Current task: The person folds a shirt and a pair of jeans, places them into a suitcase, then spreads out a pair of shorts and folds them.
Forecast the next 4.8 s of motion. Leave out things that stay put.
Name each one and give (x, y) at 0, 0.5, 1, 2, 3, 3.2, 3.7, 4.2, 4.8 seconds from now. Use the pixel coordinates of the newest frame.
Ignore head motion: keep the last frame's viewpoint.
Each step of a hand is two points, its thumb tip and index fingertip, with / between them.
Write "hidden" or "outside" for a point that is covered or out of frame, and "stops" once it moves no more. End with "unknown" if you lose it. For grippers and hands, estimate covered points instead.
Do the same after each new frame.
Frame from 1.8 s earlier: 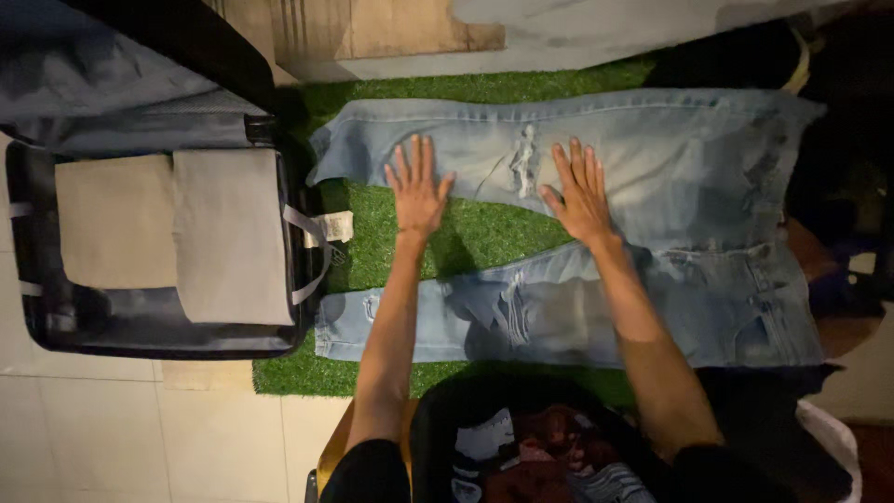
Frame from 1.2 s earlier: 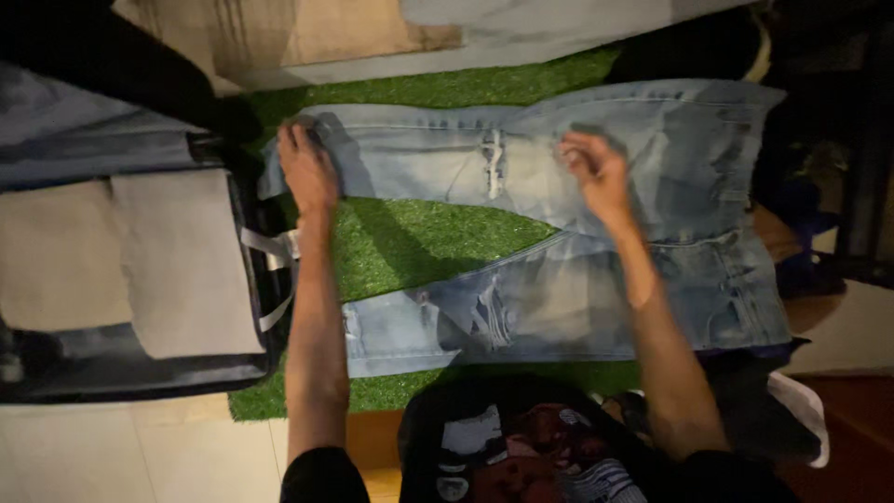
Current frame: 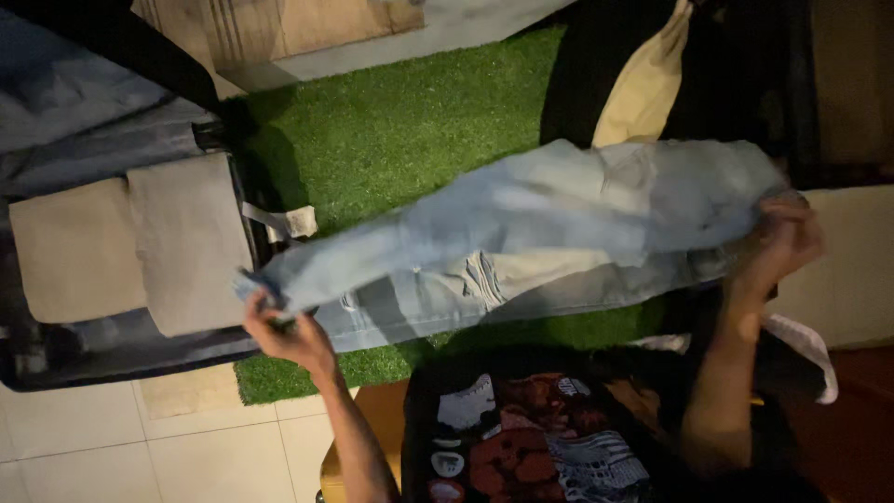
light blue ripped jeans: (538, 224) (552, 275) (550, 296) (550, 268) (541, 280) (538, 278) (579, 255) (577, 257) (565, 262)
left hand: (293, 298)/(275, 295) (342, 365)/(338, 356) (343, 374)/(336, 368) (582, 206)/(568, 209) (569, 220)/(588, 193) (564, 217)/(581, 194) (606, 198)/(611, 167) (577, 213)/(569, 201) (523, 242)/(509, 229)
right hand: (777, 211)/(768, 213) (749, 268)/(807, 259) (731, 313)/(782, 305) (697, 247)/(753, 229) (715, 277)/(736, 252) (688, 287)/(712, 263) (782, 238)/(806, 224) (715, 230)/(740, 212) (643, 173)/(651, 161)

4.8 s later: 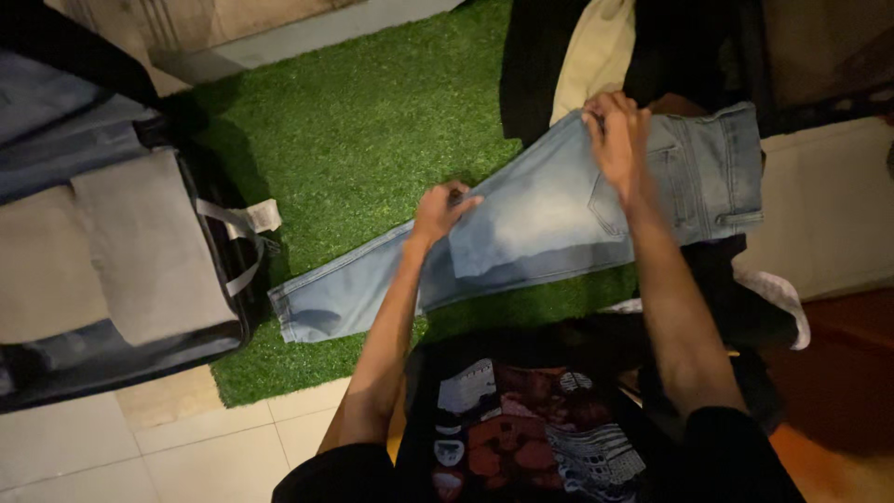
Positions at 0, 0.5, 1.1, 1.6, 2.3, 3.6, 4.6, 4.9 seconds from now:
light blue ripped jeans: (524, 221) (522, 237) (505, 243) (486, 253) (486, 253) (493, 252) (518, 245) (522, 238)
left hand: (478, 204)/(464, 193) (357, 258)/(353, 252) (367, 297)/(356, 280) (283, 341)/(262, 342) (266, 338)/(251, 345) (364, 297)/(332, 278) (448, 289)/(430, 257) (453, 275)/(452, 246)
right hand: (585, 117)/(591, 103) (523, 281)/(522, 254) (528, 296)/(531, 291) (520, 299)/(522, 296) (452, 319)/(453, 299) (420, 285)/(410, 255) (516, 264)/(519, 230) (547, 234)/(536, 215)

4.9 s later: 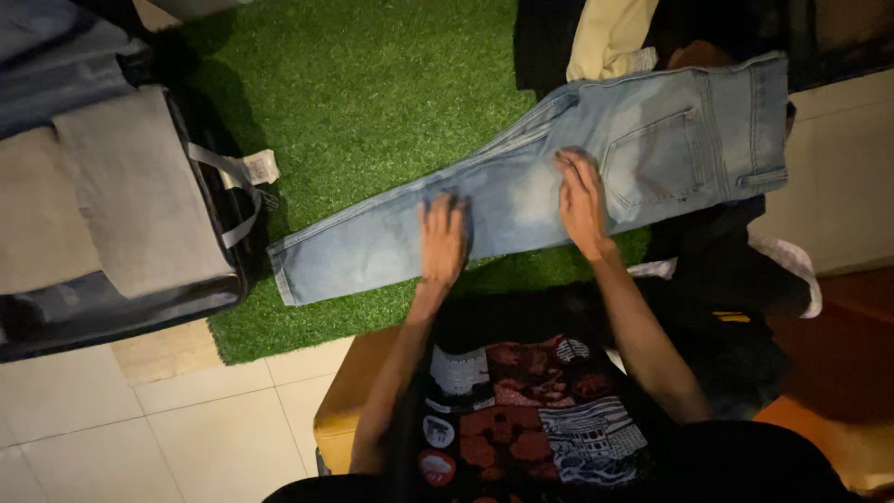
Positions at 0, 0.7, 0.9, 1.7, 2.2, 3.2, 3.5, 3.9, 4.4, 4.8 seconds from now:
light blue ripped jeans: (538, 184) (546, 174) (536, 173) (558, 175) (567, 171) (567, 188) (549, 191) (536, 197) (555, 200) (571, 199)
left hand: (462, 226)/(462, 194) (512, 185)/(506, 147) (505, 143)/(499, 127) (557, 176)/(561, 136) (557, 179)/(550, 134) (402, 231)/(402, 218) (386, 261)/(363, 236) (339, 280)/(306, 258) (360, 271)/(329, 246) (414, 240)/(404, 216)
right hand: (566, 180)/(555, 158) (555, 141)/(570, 87) (562, 137)/(565, 100) (590, 114)/(585, 98) (653, 101)/(673, 62) (624, 176)/(619, 164) (514, 234)/(516, 194) (502, 227)/(509, 189) (552, 226)/(561, 195) (625, 244)/(632, 224)

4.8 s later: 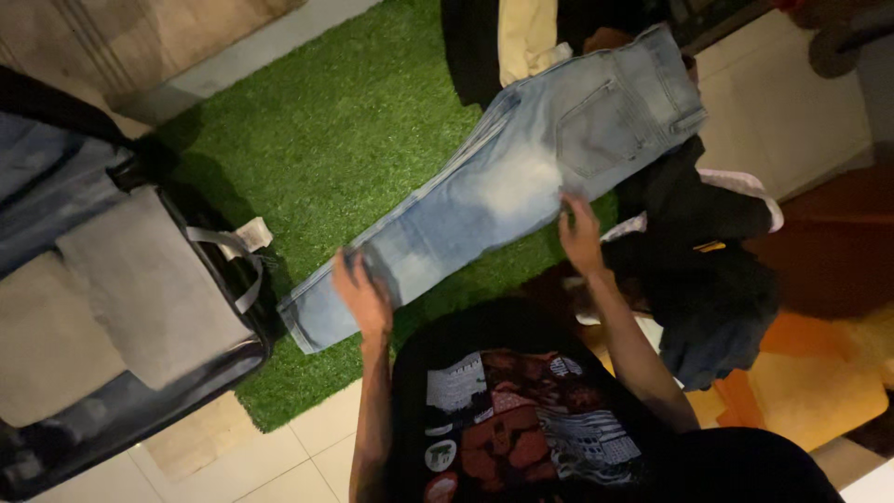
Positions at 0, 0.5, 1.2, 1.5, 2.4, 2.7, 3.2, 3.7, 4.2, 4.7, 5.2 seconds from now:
light blue ripped jeans: (503, 189) (514, 160) (487, 170) (488, 174) (487, 178) (485, 180) (487, 180) (485, 177) (485, 175) (488, 173) (484, 179)
left hand: (373, 270)/(356, 249) (533, 193)/(528, 152) (484, 166)/(465, 140) (486, 137)/(463, 105) (482, 149)/(477, 116) (477, 154)/(469, 118) (458, 152)/(461, 134) (560, 137)/(536, 95) (561, 141)/(535, 101) (565, 139)/(533, 101) (536, 151)/(522, 112)
right hand: (564, 213)/(563, 193) (572, 142)/(569, 110) (587, 84)/(580, 57) (537, 80)/(519, 53) (565, 91)/(548, 80) (553, 93)/(531, 78) (574, 99)/(554, 98) (587, 96)/(557, 88) (651, 51)/(669, 17) (648, 62)/(652, 48) (606, 107)/(609, 58)

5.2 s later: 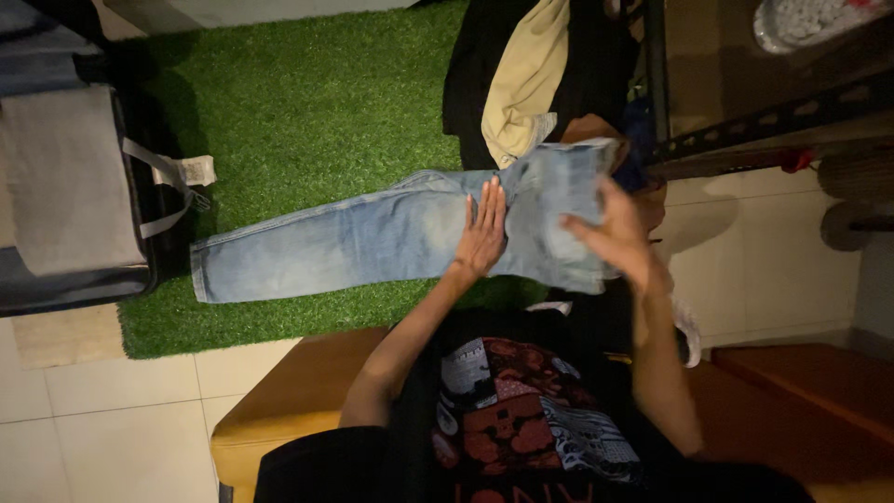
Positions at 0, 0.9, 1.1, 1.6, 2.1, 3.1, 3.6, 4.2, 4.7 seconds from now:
light blue ripped jeans: (436, 229) (384, 230) (386, 230) (402, 223) (428, 205) (438, 214) (427, 211) (409, 220) (412, 221)
left hand: (496, 227)/(498, 188) (401, 258)/(392, 255) (412, 220)/(380, 218) (410, 226)/(399, 234) (465, 176)/(450, 156) (543, 162)/(534, 146) (470, 212)/(468, 167) (460, 210)/(451, 167) (457, 214)/(434, 173)
right hand: (558, 223)/(581, 182) (470, 219)/(467, 206) (491, 213)/(489, 187) (489, 219)/(491, 189) (532, 213)/(541, 188) (522, 213)/(544, 181) (507, 187)/(521, 155) (495, 189)/(523, 148) (505, 201)/(529, 170)

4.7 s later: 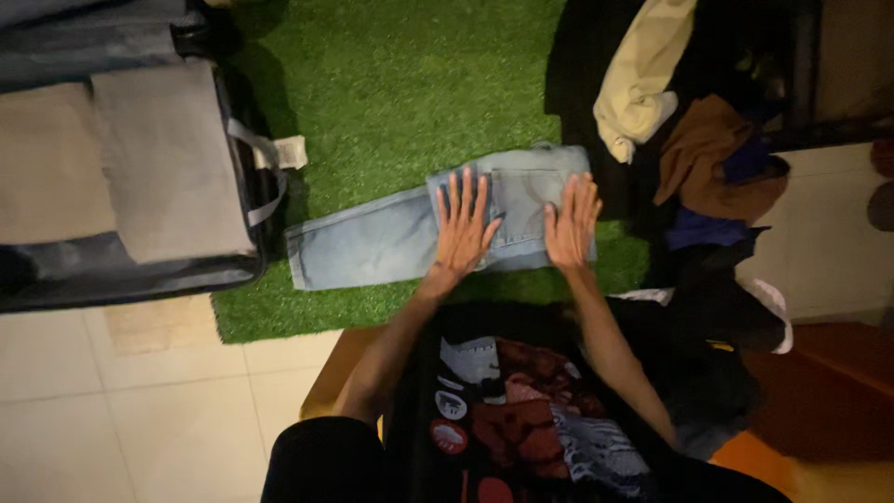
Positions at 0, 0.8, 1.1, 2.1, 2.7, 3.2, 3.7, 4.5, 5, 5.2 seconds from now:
light blue ripped jeans: (454, 224) (460, 226) (495, 223) (428, 216) (427, 219) (429, 217) (433, 220) (435, 219) (442, 215) (449, 214)
left hand: (500, 219)/(480, 177) (464, 236)/(459, 203) (494, 233)/(486, 199) (438, 217)/(458, 209) (373, 253)/(390, 244) (366, 235)/(357, 234) (424, 207)/(409, 169) (400, 216)/(379, 179) (404, 213)/(376, 170) (422, 219)/(369, 162)
right hand: (550, 205)/(578, 174) (575, 216)/(579, 201) (603, 216)/(610, 192) (414, 233)/(423, 215) (469, 241)/(472, 208) (464, 244)/(479, 204) (455, 215)/(468, 174) (475, 228)/(499, 191) (485, 214)/(496, 190) (487, 215)/(495, 183)

